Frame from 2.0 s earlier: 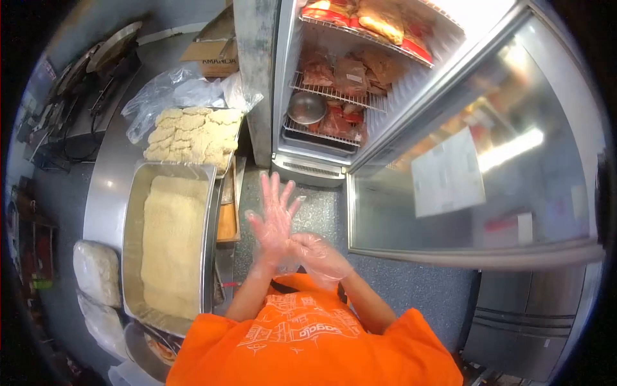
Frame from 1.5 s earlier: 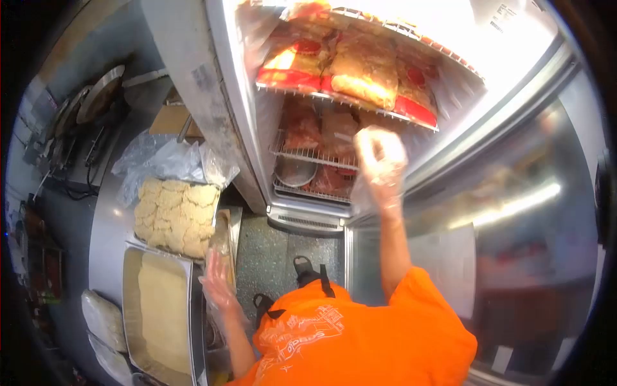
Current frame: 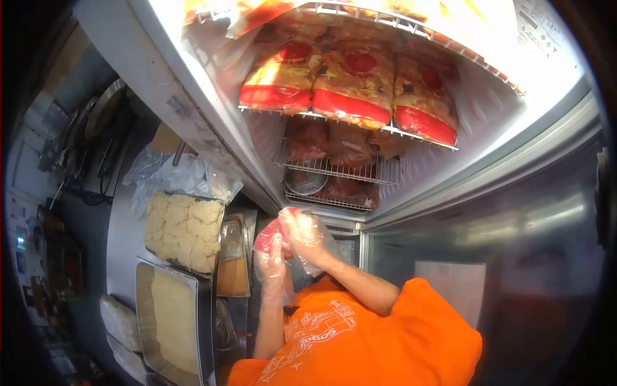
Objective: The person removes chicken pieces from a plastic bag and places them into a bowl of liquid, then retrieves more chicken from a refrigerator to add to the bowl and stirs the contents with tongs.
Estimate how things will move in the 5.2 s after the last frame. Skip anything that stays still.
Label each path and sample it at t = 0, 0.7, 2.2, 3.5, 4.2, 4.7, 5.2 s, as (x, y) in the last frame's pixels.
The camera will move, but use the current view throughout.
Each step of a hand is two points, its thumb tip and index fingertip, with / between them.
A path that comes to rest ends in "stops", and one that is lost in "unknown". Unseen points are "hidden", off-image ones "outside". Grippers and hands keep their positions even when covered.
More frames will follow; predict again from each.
clear plastic chicken bag with red print: (275, 239) (236, 289) (182, 257) outside outside outside outside
left hand: (276, 235)/(277, 229) (248, 307)/(226, 287) (238, 270)/(213, 252) outside outside outside outside
right hand: (284, 214)/(287, 218) (240, 285)/(256, 292) (137, 206)/(144, 229) outside outside outside outside

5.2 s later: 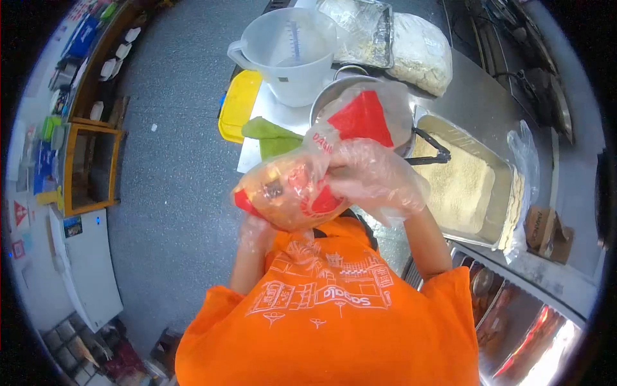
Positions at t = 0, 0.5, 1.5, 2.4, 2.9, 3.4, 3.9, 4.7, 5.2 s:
clear plastic chicken bag with red print: (313, 174) (284, 154) (241, 167) (244, 139) (246, 170) (253, 163) (243, 145) (257, 156) (255, 153)
left hand: (261, 207)/(268, 167) (236, 194)/(253, 157) unknown
right hand: (335, 175)/(321, 162) (296, 154)/(297, 152) (259, 172)/(259, 167) (332, 140)/(338, 133) (260, 182)/(257, 173) (271, 166)/(269, 156) (352, 124)/(359, 115) (253, 159)/(256, 150) (266, 149)/(267, 138)

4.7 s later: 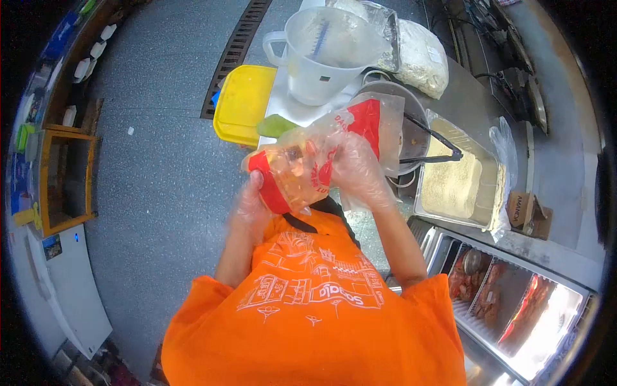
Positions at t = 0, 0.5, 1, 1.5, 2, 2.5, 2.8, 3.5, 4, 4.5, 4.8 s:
clear plastic chicken bag with red print: (313, 156) (316, 154) (305, 159) (298, 144) (314, 156) (318, 163) (319, 155) (357, 133) (378, 127) (352, 127) (338, 127)
raw chicken piece: hidden hidden (331, 152) (392, 130) hidden hidden hidden hidden hidden hidden hidden
raw chicken piece: hidden hidden hidden hidden hidden hidden (353, 159) (424, 124) (435, 120) (499, 99) hidden
left hand: (253, 169)/(276, 150) (242, 169)/(272, 144) (237, 166)/(268, 139) (218, 156)/(251, 132) (230, 156)/(269, 131) (247, 157)/(279, 141) (233, 155)/(268, 132) (286, 131)/(323, 120) (304, 115)/(355, 107) unknown
right hand: (315, 159)/(315, 150) (337, 150)/(334, 139) (329, 160)/(320, 141) (402, 133)/(408, 119) (362, 158)/(353, 149) (332, 165)/(330, 156) (353, 156)/(347, 153) (446, 108)/(443, 100) (446, 90)/(442, 75) (526, 87)/(517, 76) (405, 128)/(402, 125)

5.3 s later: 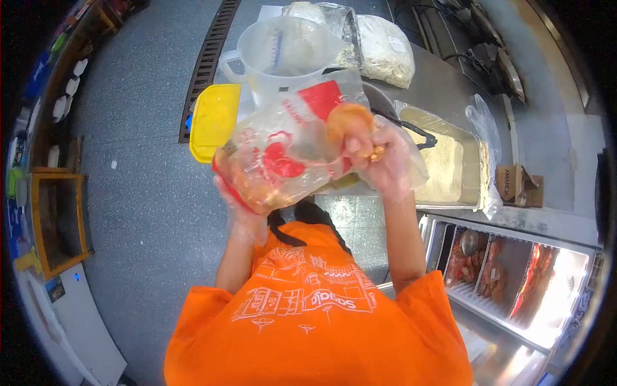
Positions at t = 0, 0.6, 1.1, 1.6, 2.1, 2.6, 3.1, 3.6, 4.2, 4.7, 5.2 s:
clear plastic chicken bag with red print: (289, 147) (293, 165) (329, 171) (310, 166) (288, 169) (350, 188) (358, 196) (347, 196) (350, 172) (315, 139) (289, 131)
raw chicken piece: hidden hidden hidden (366, 159) (382, 131) hidden hidden hidden hidden hidden hidden
raw chicken piece: hidden hidden hidden hidden hidden hidden hidden hidden (334, 190) (413, 158) (428, 104)
left hand: (211, 177)/(238, 141) (259, 197)/(260, 162) (301, 206)/(294, 166) (291, 226)/(273, 185) (274, 243)/(248, 206) (313, 204)/(316, 190) (321, 193)/(321, 177) (310, 189)/(310, 179) (281, 188)/(299, 169) (261, 183)/(280, 159) (253, 192)/(255, 173)
right hand: (375, 133)/(350, 112) (323, 163)/(313, 163) (336, 176)/(323, 166) (382, 160)/(373, 153) (399, 150)/(396, 144) (346, 206)/(340, 197) (349, 194)/(342, 183) (339, 193)/(329, 173) (344, 187)/(337, 171) (429, 148)/(433, 157) (438, 110)/(437, 119)

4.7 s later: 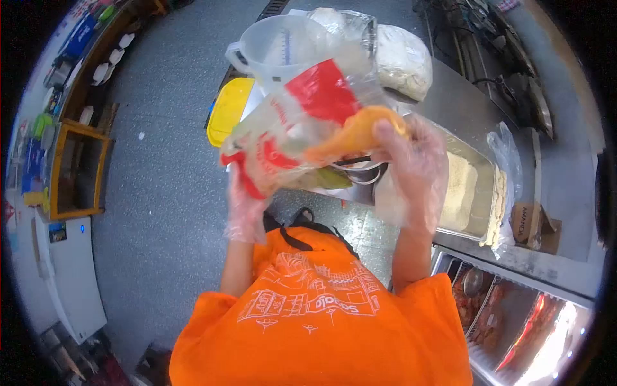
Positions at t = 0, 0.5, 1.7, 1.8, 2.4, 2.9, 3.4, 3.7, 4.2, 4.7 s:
clear plastic chicken bag with red print: (294, 125) (278, 119) (295, 151) (287, 150) (222, 137) (284, 151) (270, 161) (258, 167) (177, 113) (140, 110)
raw chicken piece: (359, 133) (394, 84) hidden hidden hidden hidden hidden hidden hidden hidden
raw chicken piece: hidden hidden (292, 155) (283, 157) (351, 111) hidden hidden hidden hidden hidden
left hand: (234, 156)/(259, 139) (233, 169)/(241, 153) (265, 160)/(248, 146) (253, 164)/(235, 150) (184, 180)/(179, 167) (210, 156)/(225, 137) (226, 148)/(241, 148) (218, 153)/(227, 146) (134, 138)/(145, 127) (123, 132)/(129, 126)
right hand: (380, 122)/(386, 135) (404, 90)/(407, 101) (299, 157)/(291, 145) (291, 155)/(283, 143) (359, 119)/(354, 102) (372, 125)/(364, 115) (287, 157)/(277, 145) (270, 168)/(265, 157) (366, 121)/(372, 118) (146, 102)/(155, 93)

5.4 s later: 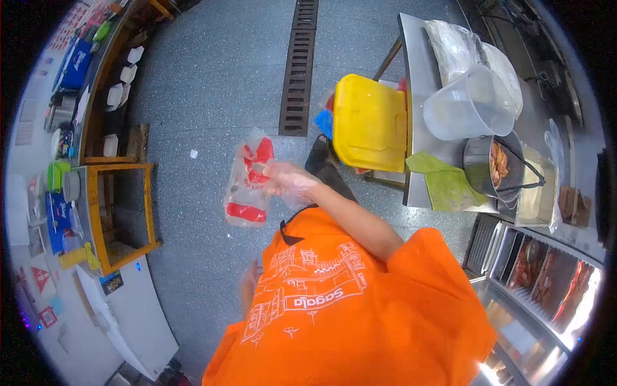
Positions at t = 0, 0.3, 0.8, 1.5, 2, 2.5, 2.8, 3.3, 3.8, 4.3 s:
clear plastic chicken bag with red print: (249, 181) (334, 134) hidden hidden hidden hidden hidden hidden hidden hidden
black tongs: (523, 176) (523, 176) (523, 176) (523, 176) (515, 169) (528, 180) (505, 169) (516, 174) (510, 185) (503, 168)
left hand: (256, 258)/(261, 265) (260, 260)/(258, 260) (282, 201)/(280, 203) (414, 208)/(405, 202) (460, 193)/(456, 185) (496, 164)/(493, 148) (493, 159)/(490, 145) (488, 156)/(489, 139) stops
right hand: (265, 162)/(261, 166) (335, 143)/(331, 151) (363, 193)/(360, 197) (528, 210)/(530, 203) (521, 174)/(522, 165) (538, 191)/(540, 191) (509, 177)/(510, 176) (526, 182)/(530, 189) (520, 189)/(525, 193) (511, 172)/(513, 178)

